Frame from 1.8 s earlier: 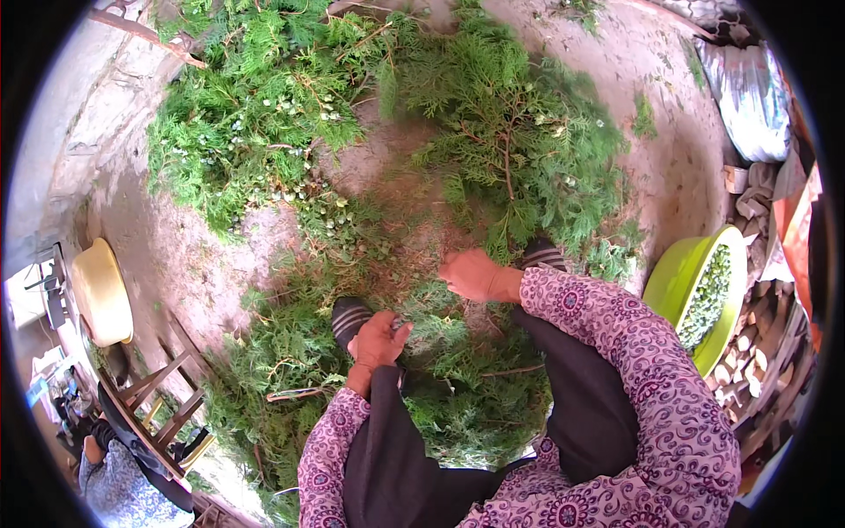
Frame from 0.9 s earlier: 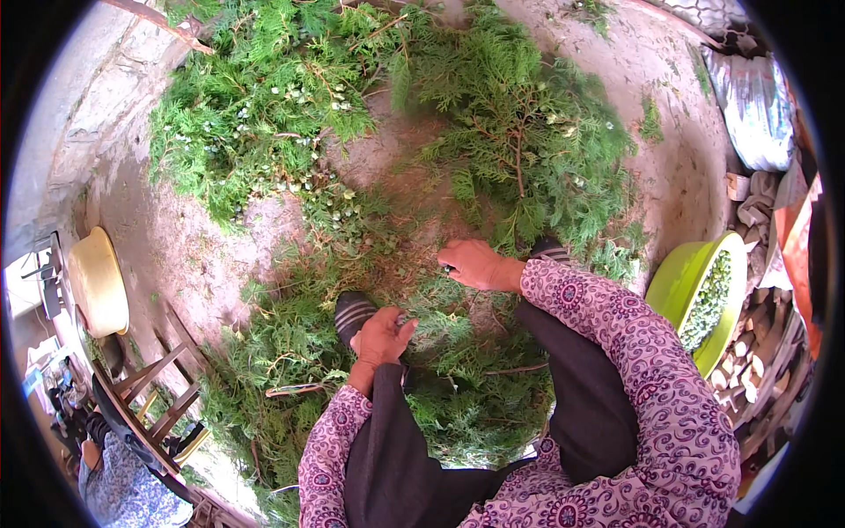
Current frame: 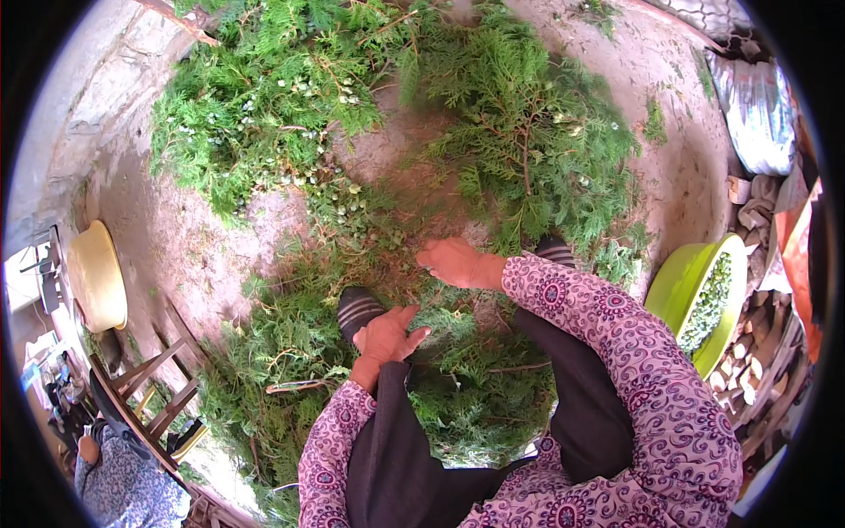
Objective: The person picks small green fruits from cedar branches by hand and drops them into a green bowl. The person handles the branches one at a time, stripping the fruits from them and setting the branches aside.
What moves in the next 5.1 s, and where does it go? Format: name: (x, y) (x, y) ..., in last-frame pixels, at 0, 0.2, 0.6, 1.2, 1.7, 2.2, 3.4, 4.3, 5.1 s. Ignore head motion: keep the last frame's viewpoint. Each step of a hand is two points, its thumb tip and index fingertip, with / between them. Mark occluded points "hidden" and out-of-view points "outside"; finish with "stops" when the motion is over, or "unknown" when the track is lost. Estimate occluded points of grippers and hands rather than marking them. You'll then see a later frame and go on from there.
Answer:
handful of small green fruits: hidden (444, 263) (437, 256) (428, 245) (420, 236) (444, 279) hidden hidden (467, 267)
left hand: (430, 331)/(414, 307) (427, 330)/(416, 307) (427, 329)/(415, 307) (428, 329)/(415, 308) (428, 327)/(415, 308) (404, 292)/(395, 262) (395, 295)/(401, 296) (410, 293)/(400, 270) (397, 260)/(394, 246)
right hand: (437, 273)/(428, 265) (444, 280)/(441, 276) (415, 273)/(405, 263) (398, 239)/(398, 225) (417, 246)/(413, 240) (426, 284)/(435, 279) (414, 289)/(419, 295) (413, 247)/(409, 235) (445, 266)/(447, 271)

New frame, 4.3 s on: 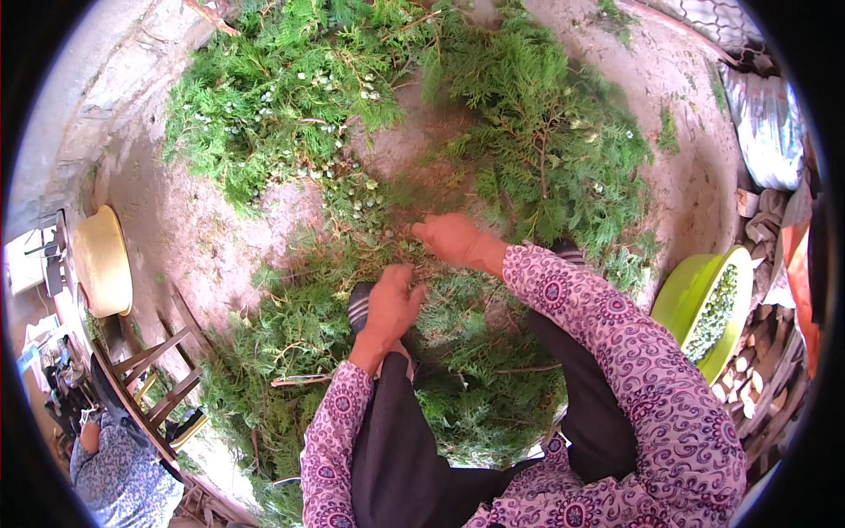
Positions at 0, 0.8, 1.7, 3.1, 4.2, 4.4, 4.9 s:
cedar sprig with green fruits: (355, 203) (355, 203) (355, 203) (355, 203) (435, 225) (435, 226) (463, 369)
handful of small green fruits: hidden (480, 267) (474, 263) (475, 255) (501, 283) (507, 282) (752, 328)
left hand: (422, 291)/(412, 268) (410, 258)/(408, 243) (419, 256)/(415, 245) (459, 258)/(451, 243) (452, 284)/(465, 262) (432, 265)/(436, 257) (421, 373)/(430, 365)
right hand: (426, 245)/(422, 233) (459, 265)/(460, 270) (458, 247)/(461, 254) (461, 236)/(459, 250) (481, 270)/(482, 280) (491, 267)/(491, 276) (761, 313)/(758, 304)

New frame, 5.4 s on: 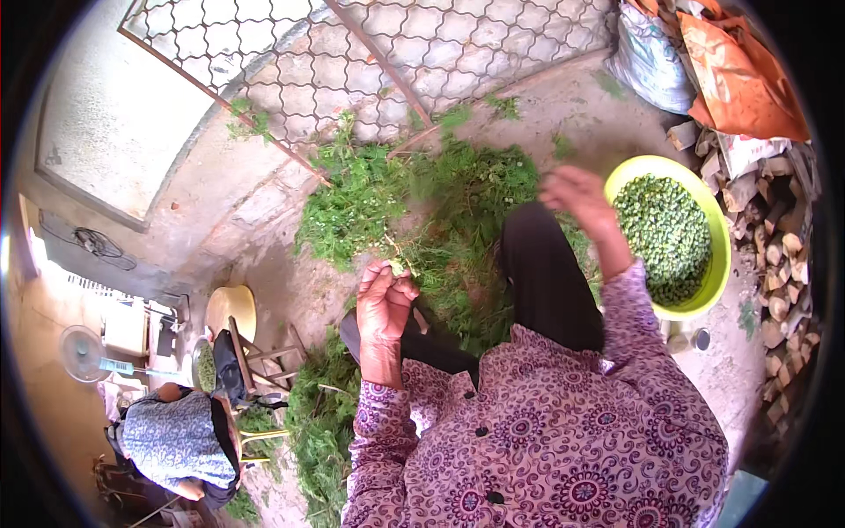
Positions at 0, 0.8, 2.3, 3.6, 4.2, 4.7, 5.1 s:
cedar sprig with green fruits: (399, 261) (429, 285) (449, 306) (438, 310) (439, 306) (443, 307) (426, 300)
left hand: (388, 271)/(385, 263) (418, 297)/(420, 289) (439, 291)/(439, 293) (422, 294)/(423, 295) (414, 298)/(417, 298) (424, 292)/(425, 292) (397, 297)/(411, 289)
right hand: (553, 185)/(547, 180) (443, 295)/(442, 295) (441, 281)/(443, 290) (441, 285)/(436, 286) (445, 280)/(437, 286) (439, 297)/(433, 291) (448, 295)/(439, 283)

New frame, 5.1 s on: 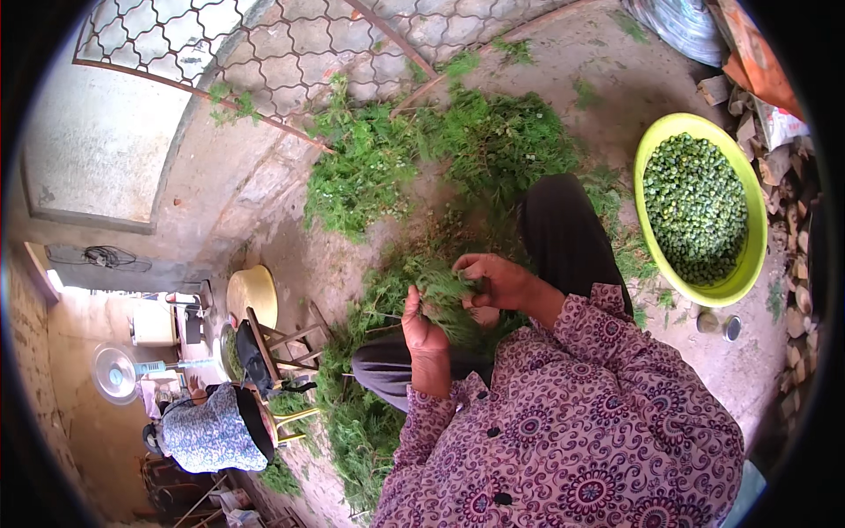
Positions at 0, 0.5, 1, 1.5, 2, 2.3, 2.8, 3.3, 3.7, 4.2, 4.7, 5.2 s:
cedar sprig with green fruits: (444, 292) (425, 287) hidden hidden hidden hidden hidden hidden hidden hidden hidden hidden
handful of small green fruits: hidden (479, 268) (481, 258) (471, 268) (477, 267) (479, 267) (559, 222) (648, 168) hidden hidden hidden hidden
left hand: (412, 288)/(427, 277) (391, 291)/(402, 287) (462, 286)/(450, 279) (472, 285)/(473, 287) (476, 301)/(478, 303) (491, 317)/(491, 305) (479, 279)/(485, 275) (495, 320)/(493, 307) (487, 309)/(481, 296) (493, 319)/(488, 300) (390, 264)/(389, 257) (454, 263)/(455, 262)
right hand: (468, 289)/(458, 274) (475, 243)/(463, 258) (487, 229)/(465, 245) (469, 265)/(458, 256) (473, 257)/(463, 250) (476, 249)/(464, 252) (470, 259)/(463, 266) (659, 148)/(642, 140) (679, 211)/(691, 202) (648, 200)/(655, 181) (494, 189)/(491, 173) (465, 222)/(466, 217)

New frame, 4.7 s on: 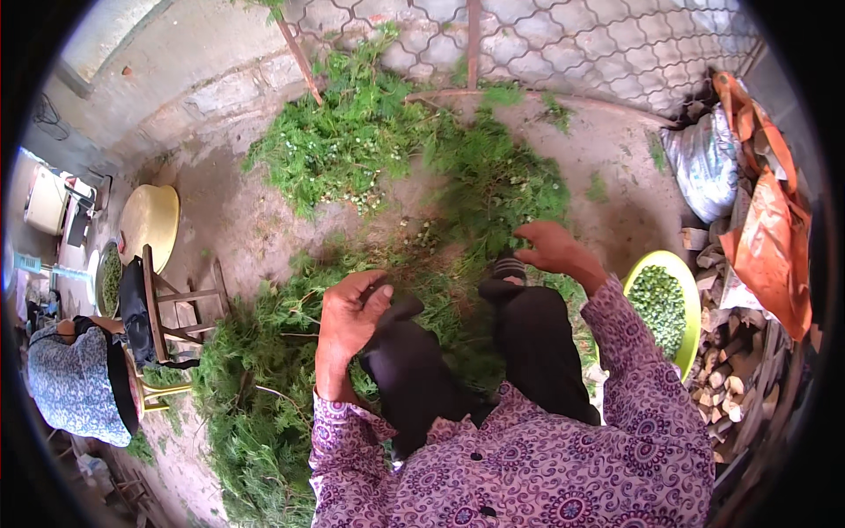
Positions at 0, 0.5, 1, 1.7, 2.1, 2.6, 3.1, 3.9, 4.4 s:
left hand: (390, 292)/(385, 279) (409, 289)/(407, 286) (412, 301)/(407, 297) (412, 301)/(404, 299) (412, 301)/(404, 299) (409, 300)/(407, 293) (405, 301)/(406, 300) stops
right hand: (523, 250)/(522, 230) (442, 252)/(441, 246) (466, 235)/(469, 231) (463, 246)/(457, 239) (449, 258)/(446, 249) (415, 288)/(411, 279) (408, 294)/(405, 281) (421, 293)/(416, 295) (456, 248)/(458, 251)

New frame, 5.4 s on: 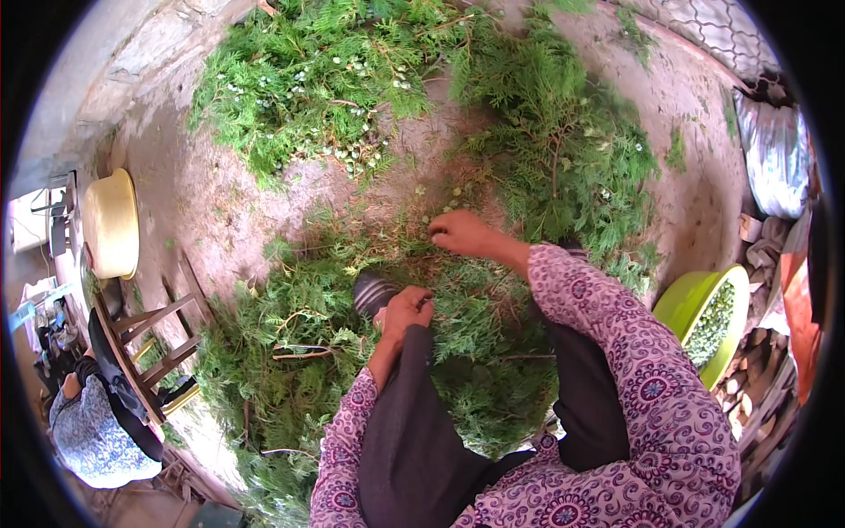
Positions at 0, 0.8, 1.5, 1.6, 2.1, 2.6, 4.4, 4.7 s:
right hand: (434, 241)/(431, 240) (492, 260)/(492, 255) (493, 285)/(495, 282) (493, 263)/(495, 262) (495, 234)/(491, 224) (483, 263)/(470, 260) (435, 259)/(431, 249) (436, 257)/(433, 258)

